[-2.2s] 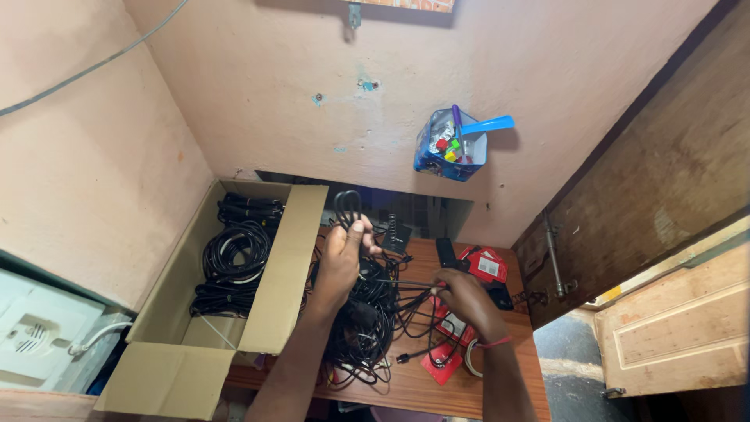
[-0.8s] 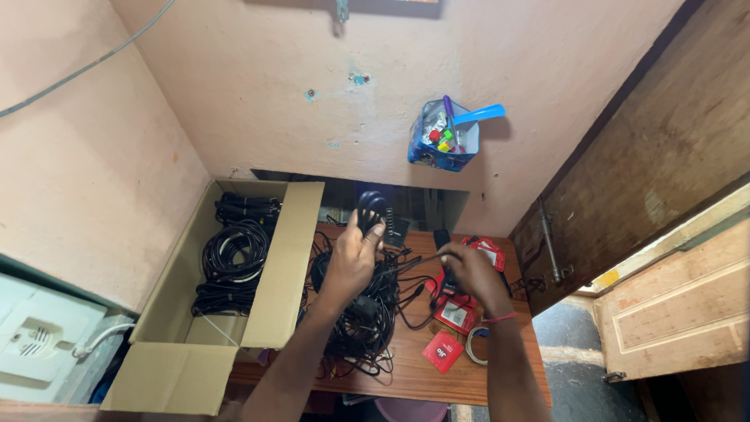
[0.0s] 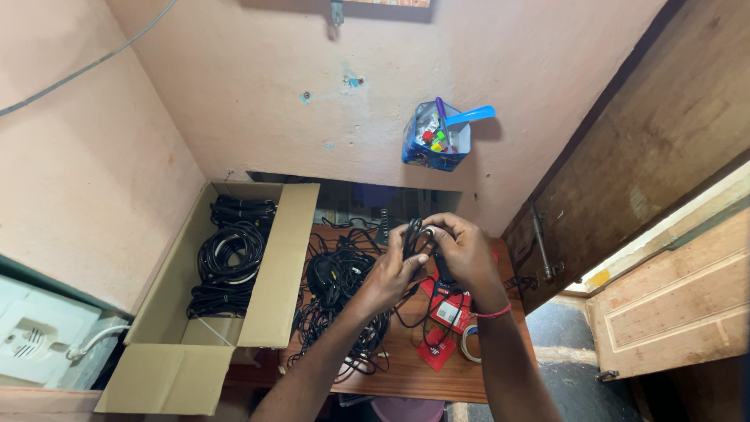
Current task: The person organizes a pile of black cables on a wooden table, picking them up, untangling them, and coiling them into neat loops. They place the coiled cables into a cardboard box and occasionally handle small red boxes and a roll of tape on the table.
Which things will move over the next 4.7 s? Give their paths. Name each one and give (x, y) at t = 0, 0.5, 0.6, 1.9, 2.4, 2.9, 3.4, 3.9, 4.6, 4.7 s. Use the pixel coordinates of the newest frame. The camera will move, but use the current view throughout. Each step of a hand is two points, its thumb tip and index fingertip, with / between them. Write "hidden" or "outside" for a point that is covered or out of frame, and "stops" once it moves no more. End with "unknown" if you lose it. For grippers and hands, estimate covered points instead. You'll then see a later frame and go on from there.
black cable: (414, 240) (430, 244) (452, 249) (424, 279) (418, 274) (421, 271) (422, 272) (426, 271) (448, 267) (450, 268)
red packet with white label: (448, 312) (448, 312) (448, 312) (448, 312) (479, 288) (459, 279) stops
thin black twist tie: hidden hidden hidden hidden hidden hidden hidden (490, 285) (465, 298) (464, 297)
left hand: (422, 253)/(412, 230) (431, 257)/(422, 248) (440, 264)/(437, 249) (425, 291)/(419, 293) (421, 288)/(413, 292) (422, 285)/(417, 297) (423, 285)/(414, 294) (429, 289)/(419, 301) (457, 284)/(453, 291) (461, 287)/(458, 290)
right hand: (433, 229)/(424, 225) (451, 229)/(446, 207) (440, 233)/(456, 208) (450, 318)/(466, 304) (488, 292)/(492, 292) (480, 284)/(482, 275) (486, 287)/(484, 284) (487, 289)/(484, 288) (469, 299)/(467, 303) (468, 301)/(465, 304)

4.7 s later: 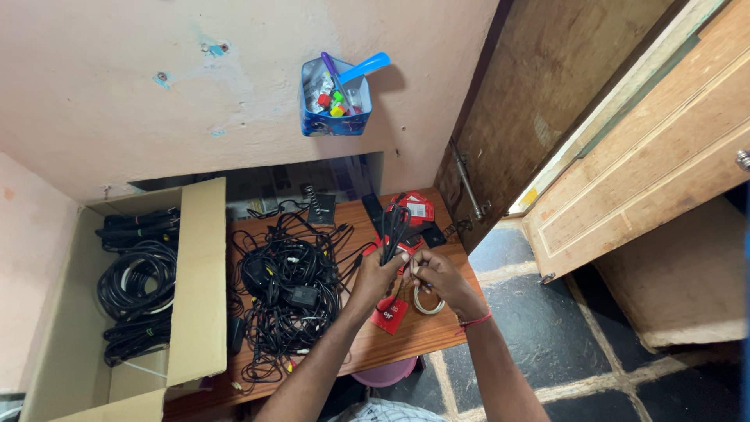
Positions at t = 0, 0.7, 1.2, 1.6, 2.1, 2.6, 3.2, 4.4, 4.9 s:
black cable: (390, 240) (366, 239) (403, 254) (404, 259) (395, 251) (387, 251) (380, 256) (381, 245) (388, 237)
thin black twist tie: (411, 265) (396, 274) (408, 272) (394, 275) (391, 265) (383, 268) (368, 264) (376, 258) (384, 257)
left hand: (405, 256)/(403, 260) (384, 242)/(383, 250) (407, 272)/(384, 244) (392, 269)/(394, 252) (387, 259)/(386, 246) (380, 258)/(382, 265) (368, 267)/(369, 262) (378, 267)/(373, 250) (380, 273)/(372, 236)
right hand: (415, 267)/(414, 271) (405, 276)/(405, 274) (407, 262)/(406, 260) (395, 274)/(395, 275) (396, 270)/(390, 273) (385, 282)/(387, 273) (378, 288)/(372, 271) (379, 265)/(380, 255) (385, 259)/(384, 262)

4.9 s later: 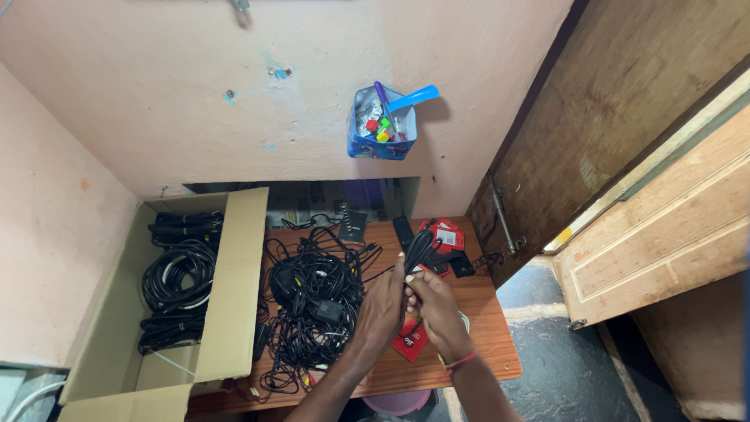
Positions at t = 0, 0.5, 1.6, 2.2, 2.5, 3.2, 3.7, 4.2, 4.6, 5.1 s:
black cable: (414, 258) (407, 256) (401, 255) (407, 260) (402, 254) (361, 255) (233, 256) (130, 314) (172, 316) (180, 316)
thin black twist tie: (408, 277) (406, 277) (396, 278) (403, 278) (398, 280) (362, 274) hidden hidden hidden hidden
left hand: (402, 293)/(398, 255) (400, 285)/(390, 249) (395, 281)/(385, 247) (398, 290)/(397, 253) (398, 284)/(391, 247) (357, 289)/(347, 249) (250, 280)/(232, 256) (152, 315)/(158, 296) (177, 315)/(182, 308) (179, 313)/(187, 309)
right hand: (409, 279)/(407, 282) (409, 278)/(408, 273) (401, 284)/(405, 270) (410, 279)/(405, 281) (404, 285)/(407, 269) (365, 271)/(363, 274) (256, 265)/(257, 261) (141, 313)/(137, 304) (172, 307)/(168, 305) (178, 311)/(178, 314)

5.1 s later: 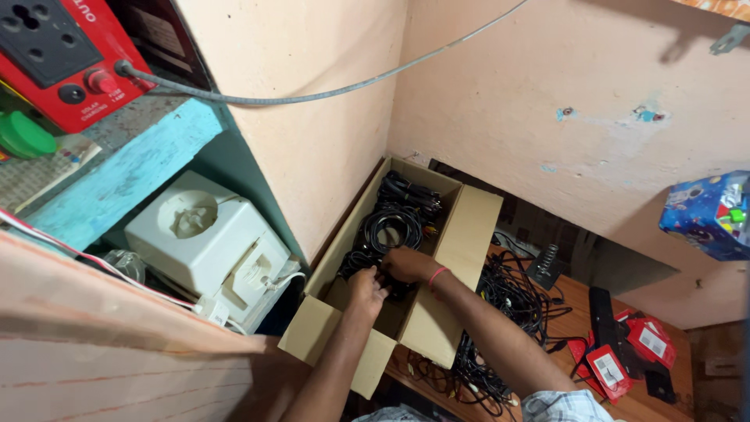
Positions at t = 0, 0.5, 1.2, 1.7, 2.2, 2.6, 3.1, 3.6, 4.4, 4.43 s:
black cable: (382, 272) (380, 294) stops
black cable with plugs: hidden hidden (563, 370) (704, 366) outside outside outside outside (723, 391) (716, 388)
left hand: (375, 266)/(378, 264) (467, 267)/(471, 249) (532, 354)/(530, 339) (570, 352)/(562, 325) (624, 397)/(623, 342) (603, 383)/(590, 350) (659, 341)/(657, 344) outside (694, 289)/(708, 280) (676, 286)/(688, 279)
right hand: (387, 269)/(383, 270) (486, 265)/(476, 258) (561, 376)/(564, 367) (730, 381)/(730, 365) outside outside outside outside outside/(712, 379) outside/(714, 379)

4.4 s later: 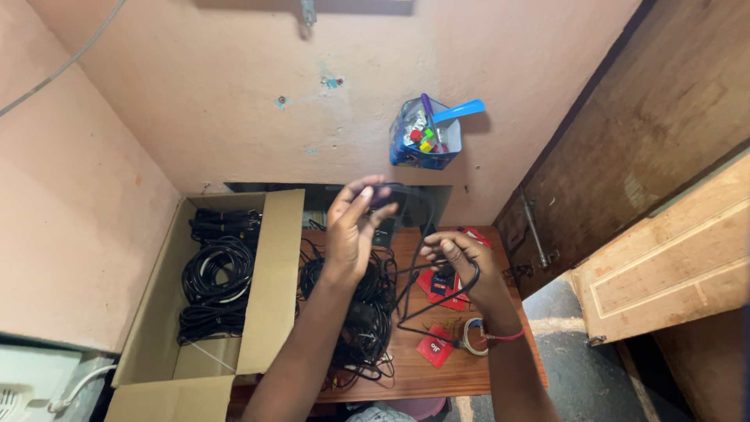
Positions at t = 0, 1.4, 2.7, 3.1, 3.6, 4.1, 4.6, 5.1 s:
black cable with plugs: (424, 246) (406, 228) (367, 253) (380, 255) (372, 252) (341, 242) (387, 250) (310, 238)
left hand: (366, 191)/(374, 181) (352, 228)/(372, 228) (372, 241)/(386, 231) (392, 258)/(389, 253) (388, 254)/(400, 271) (355, 243)/(357, 249) (395, 253)/(387, 270) (319, 226)/(337, 246)
right hand: (446, 241)/(429, 240) (455, 226)/(449, 213) (416, 280)/(415, 270) (416, 235)/(411, 235) (411, 248)/(403, 223) (427, 240)/(415, 240) (402, 239)/(384, 208) (365, 294)/(365, 264)

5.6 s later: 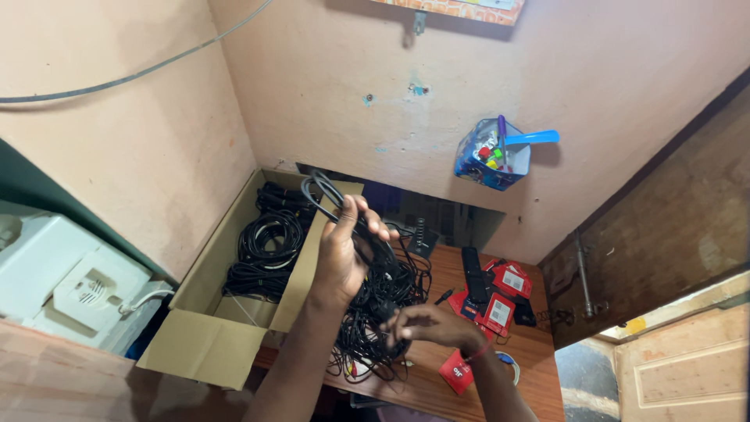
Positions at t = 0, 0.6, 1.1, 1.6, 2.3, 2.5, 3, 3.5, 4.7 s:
black cable with plugs: (337, 211) (397, 238) (418, 243) (430, 254) (482, 299) (493, 309) (483, 313) (463, 303) (472, 295)
left hand: (345, 198)/(363, 208) (415, 252)/(417, 252) (425, 256)/(428, 252) (446, 272)/(437, 261) (473, 315)/(473, 306) (492, 332)/(484, 333) (468, 330)/(454, 328) (452, 319)/(438, 325) (466, 316)/(462, 303)
right hand: (401, 338)/(396, 336) (459, 253)/(460, 249) (457, 229)/(456, 225) (453, 239)/(446, 231) (531, 259)/(508, 267) (562, 268)/(537, 292) (512, 310)/(490, 312) (456, 339)/(457, 340) (483, 324)/(475, 316)

